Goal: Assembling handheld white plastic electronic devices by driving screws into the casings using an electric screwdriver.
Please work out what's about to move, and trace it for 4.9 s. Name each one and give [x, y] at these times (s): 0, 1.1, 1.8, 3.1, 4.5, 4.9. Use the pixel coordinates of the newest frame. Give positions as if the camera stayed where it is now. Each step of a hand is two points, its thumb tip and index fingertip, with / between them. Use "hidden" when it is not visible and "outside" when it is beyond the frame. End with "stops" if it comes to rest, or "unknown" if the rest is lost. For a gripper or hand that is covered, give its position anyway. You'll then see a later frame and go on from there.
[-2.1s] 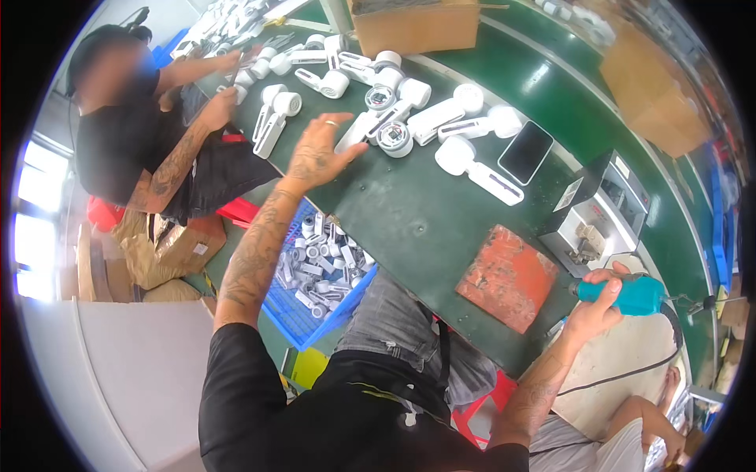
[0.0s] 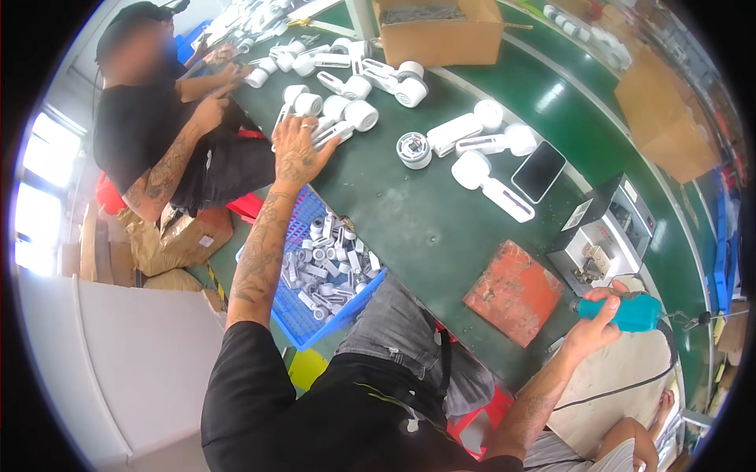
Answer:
teal electric screwdriver: [624, 312] [611, 303] [622, 310] stops
white handheld fan casing: [324, 122] hidden [307, 105] [319, 115] stops
white handheld fan casing: [344, 127] [344, 79] [326, 120] stops
white handheld fan casing: [435, 139] [435, 139] [435, 139] [347, 128] [335, 131] [335, 131]
white handheld fan casing: [491, 188] [491, 188] [491, 188] [491, 188] [390, 175] [352, 138]
left hand: [337, 143]/[315, 121] [350, 84]/[338, 59] [344, 119]/[332, 95] [368, 131]/[358, 104] [390, 192]/[384, 167] [350, 146]/[349, 134]
right hand: [616, 295]/[617, 283] [592, 285]/[597, 277] [610, 292]/[610, 282] stops

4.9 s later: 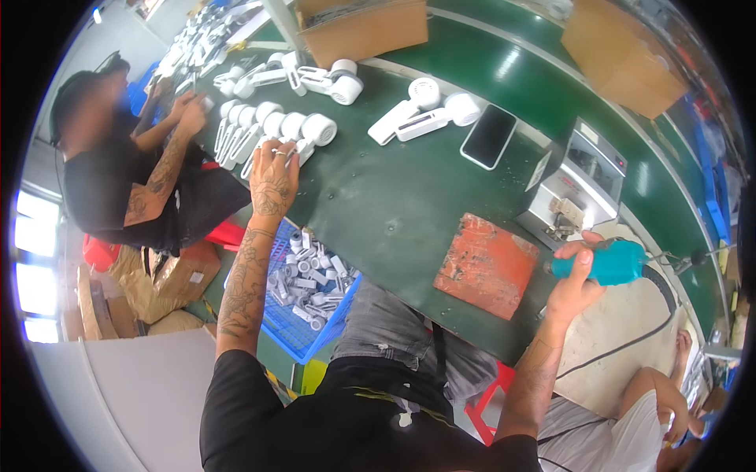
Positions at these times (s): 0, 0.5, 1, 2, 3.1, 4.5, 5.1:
white handheld fan casing: [439, 117] [439, 120] [319, 160] [316, 160] [316, 160] [316, 160] [312, 153]
white handheld fan casing: [406, 110] [406, 110] [406, 110] [347, 177] [339, 173] [339, 173] [329, 168]
left hand: [298, 157]/[294, 145] [433, 133]/[425, 116] [321, 171]/[309, 154] [338, 198]/[333, 176] [234, 138]/[222, 141] [233, 124]/[213, 131] [343, 176]/[303, 139]

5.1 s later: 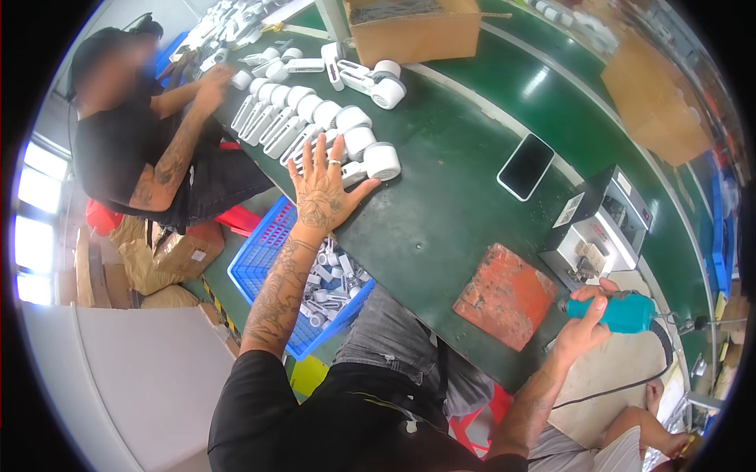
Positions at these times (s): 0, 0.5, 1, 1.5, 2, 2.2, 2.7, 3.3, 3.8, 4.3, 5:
teal electric screwdriver: [617, 312] [615, 309] [616, 315] [604, 307] [596, 281] [601, 285] [597, 278] [596, 282] [590, 280] [622, 313] [615, 297]
left hand: [375, 182]/[338, 137] [365, 172]/[329, 130] [427, 157]/[417, 119] [499, 157]/[502, 150] [492, 149]/[495, 145] [494, 150]/[497, 147] [492, 149]/[494, 147] [492, 152]/[494, 151] [495, 155]/[498, 153] [520, 159]/[517, 154] [510, 159]/[503, 157]
right hand: [600, 297]/[605, 282] [600, 293]/[602, 278] [595, 297]/[601, 283] [588, 308]/[591, 286] [579, 285]/[599, 266] [584, 288]/[607, 268] [582, 283]/[592, 270] [582, 285]/[596, 268] [573, 282]/[593, 263] [607, 301]/[612, 278] [603, 288]/[607, 264]

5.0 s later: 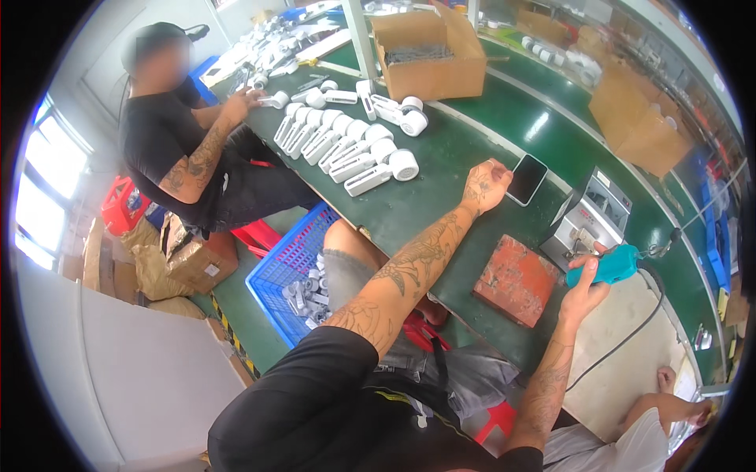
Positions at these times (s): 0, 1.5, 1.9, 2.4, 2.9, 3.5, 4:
teal electric screwdriver: [607, 267] [616, 292] [617, 286] [613, 275] [615, 278] [614, 287] [616, 289]
left hand: [509, 174]/[504, 175] [465, 168]/[465, 159] [458, 172]/[461, 165] [492, 171]/[495, 159] [544, 276]/[550, 264] [461, 381]/[471, 378] [462, 385]/[473, 378]
right hand: [594, 257]/[597, 244] [610, 285]/[612, 266] [611, 277]/[613, 261] [599, 263]/[600, 251] [601, 273]/[605, 261] [597, 284]/[604, 263] [602, 281]/[606, 263]

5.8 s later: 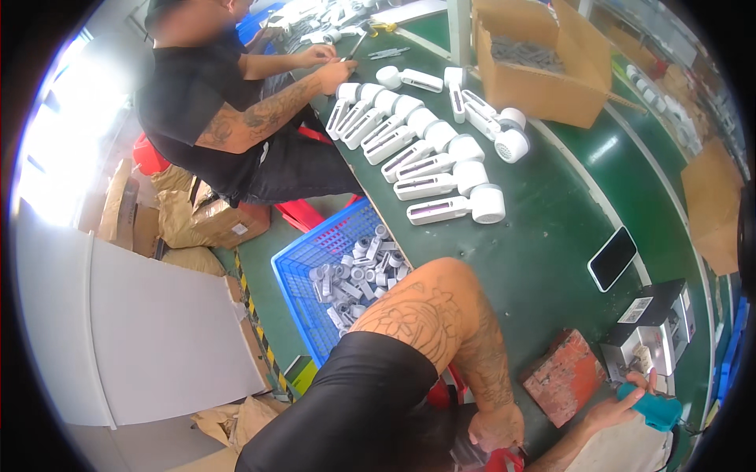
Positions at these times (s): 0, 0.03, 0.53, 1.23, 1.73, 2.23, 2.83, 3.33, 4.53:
left hand: [473, 443]/[487, 433] [473, 443]/[487, 433] [474, 437]/[490, 429] [495, 445]/[506, 459] [474, 445]/[486, 464] [496, 454]/[505, 463] [477, 443]/[489, 437] [476, 441]/[484, 435] [476, 438]/[485, 429]

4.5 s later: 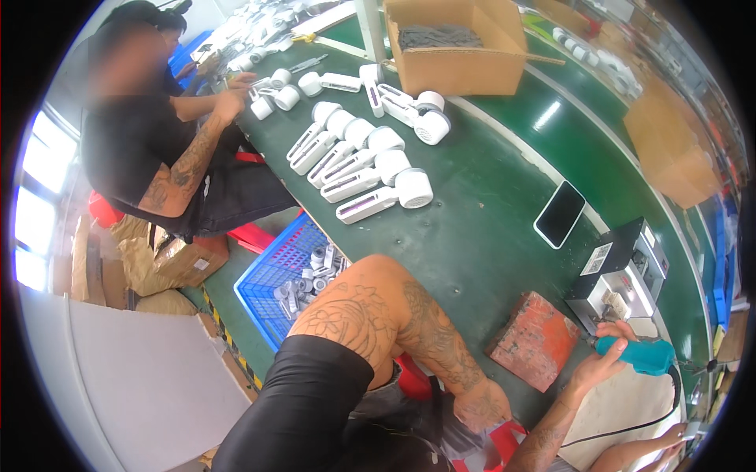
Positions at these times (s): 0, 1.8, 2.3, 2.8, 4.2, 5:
left hand: [468, 420]/[476, 408] [489, 417]/[493, 403] [472, 417]/[476, 407] [474, 418]/[482, 404] [486, 404]/[486, 397] [495, 408]/[494, 410]
right hand: [624, 341]/[620, 323] [617, 337]/[615, 322] [616, 338]/[615, 324] [617, 339]/[615, 326] [607, 330]/[607, 320] [608, 329]/[608, 320]

